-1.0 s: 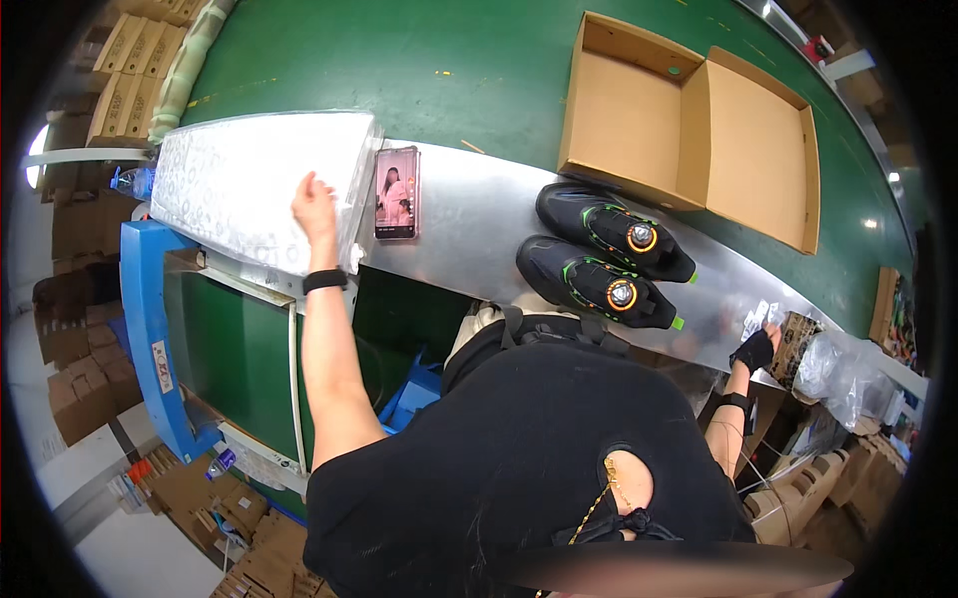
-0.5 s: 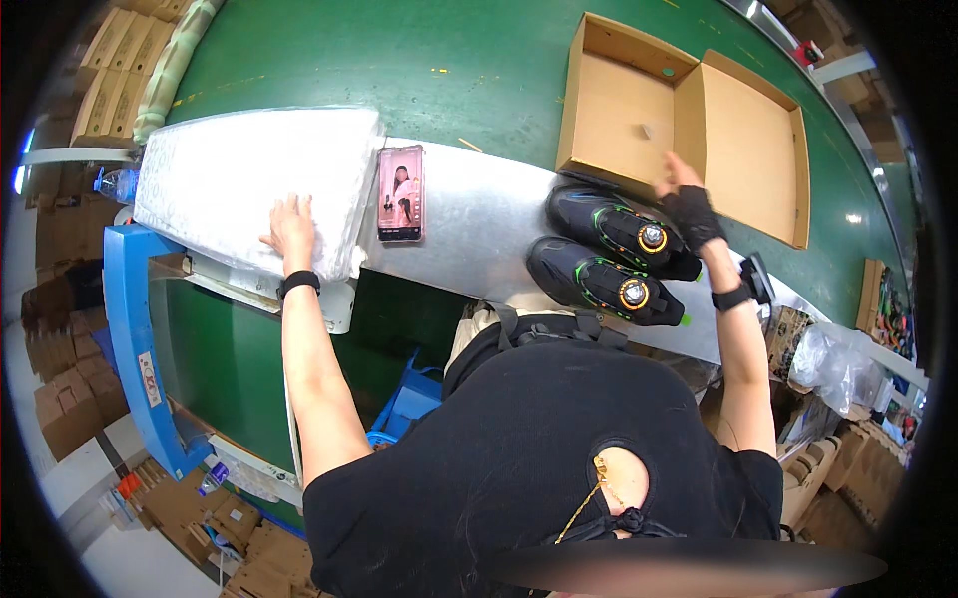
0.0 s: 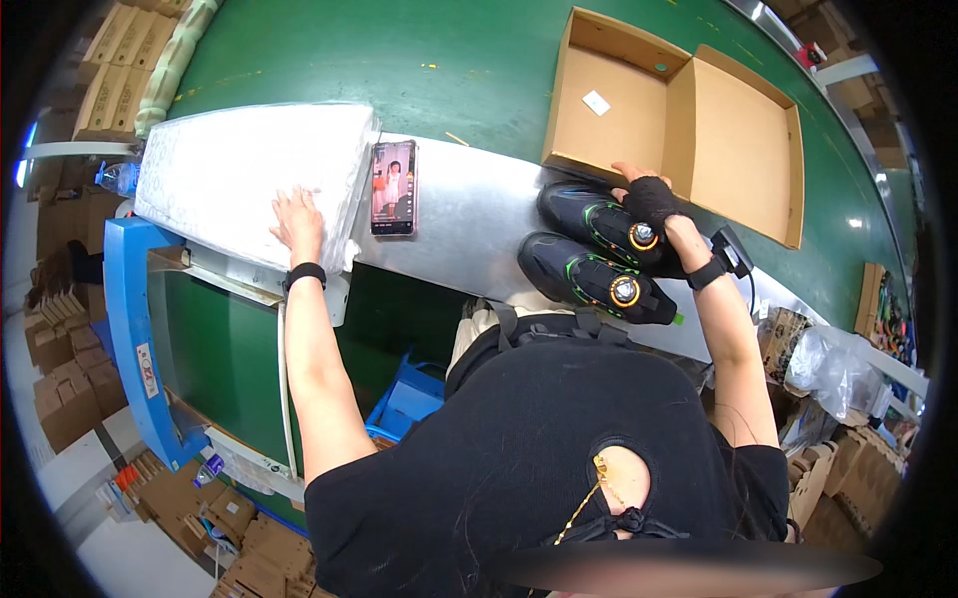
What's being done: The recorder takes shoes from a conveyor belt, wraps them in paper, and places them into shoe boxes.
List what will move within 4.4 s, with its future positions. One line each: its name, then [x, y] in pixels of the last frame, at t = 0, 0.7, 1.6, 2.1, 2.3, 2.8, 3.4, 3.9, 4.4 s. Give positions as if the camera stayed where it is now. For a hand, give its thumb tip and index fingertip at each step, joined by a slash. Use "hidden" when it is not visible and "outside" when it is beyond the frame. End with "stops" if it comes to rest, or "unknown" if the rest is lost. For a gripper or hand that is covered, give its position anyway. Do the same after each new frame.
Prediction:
brown cardboard shoe box: [674, 124] [607, 77] stops
white patterned wrapping paper sheet: [251, 179] [562, 83] [696, 108] [692, 108] [682, 95] [694, 94] [639, 84] [659, 77] [659, 77]
black and green sneaker: [597, 280] [597, 280] [597, 280] [587, 260] [635, 133] hidden hidden hidden hidden
black and green sneaker: [611, 227] [611, 227] [611, 227] [611, 227] [611, 227] [611, 227] [614, 221] [621, 159] [541, 57]
left hand: [309, 193]/[295, 188] [529, 18]/[534, 4] [491, 76]/[456, 101] [514, 72]/[513, 75] [470, 83]/[469, 86] [606, 119]/[604, 84] [588, 138]/[577, 113] [574, 189]/[568, 141] [536, 40]/[539, 55]
right hand: [616, 192]/[616, 167] [581, 176]/[583, 85] [814, 262]/[833, 269] [620, 304]/[640, 302] [679, 207]/[682, 216] [548, 115]/[546, 93] [632, 252]/[666, 207] [610, 191]/[623, 143] [616, 220]/[620, 205]

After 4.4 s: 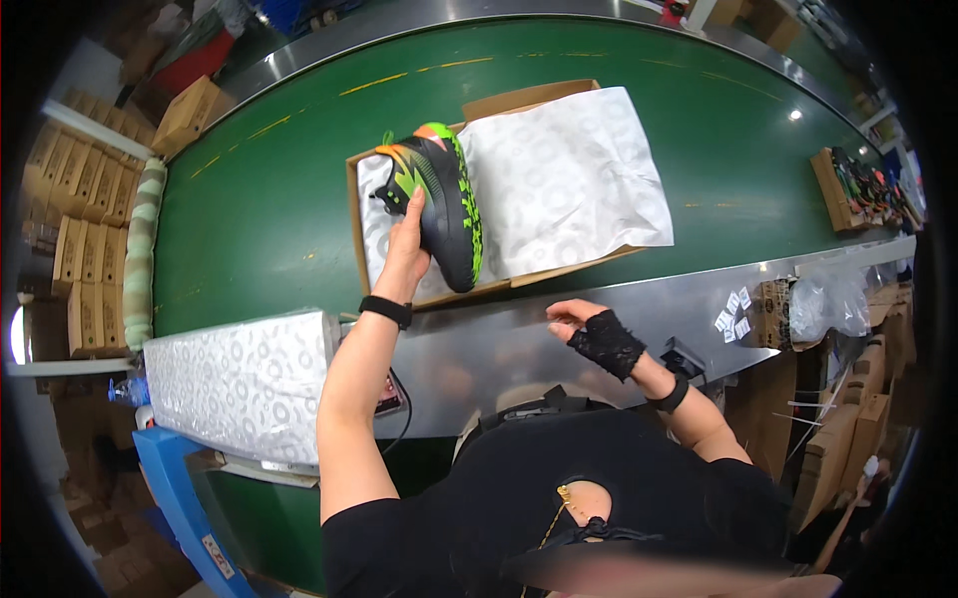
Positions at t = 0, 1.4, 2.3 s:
brown cardboard shoe box: [486, 194] [466, 204] [289, 519]
left hand: [420, 194]/[433, 198] [397, 229]/[425, 225] [278, 502]/[295, 479]
right hand: [555, 328]/[555, 309] [564, 210]/[538, 173] [630, 282]/[639, 264]

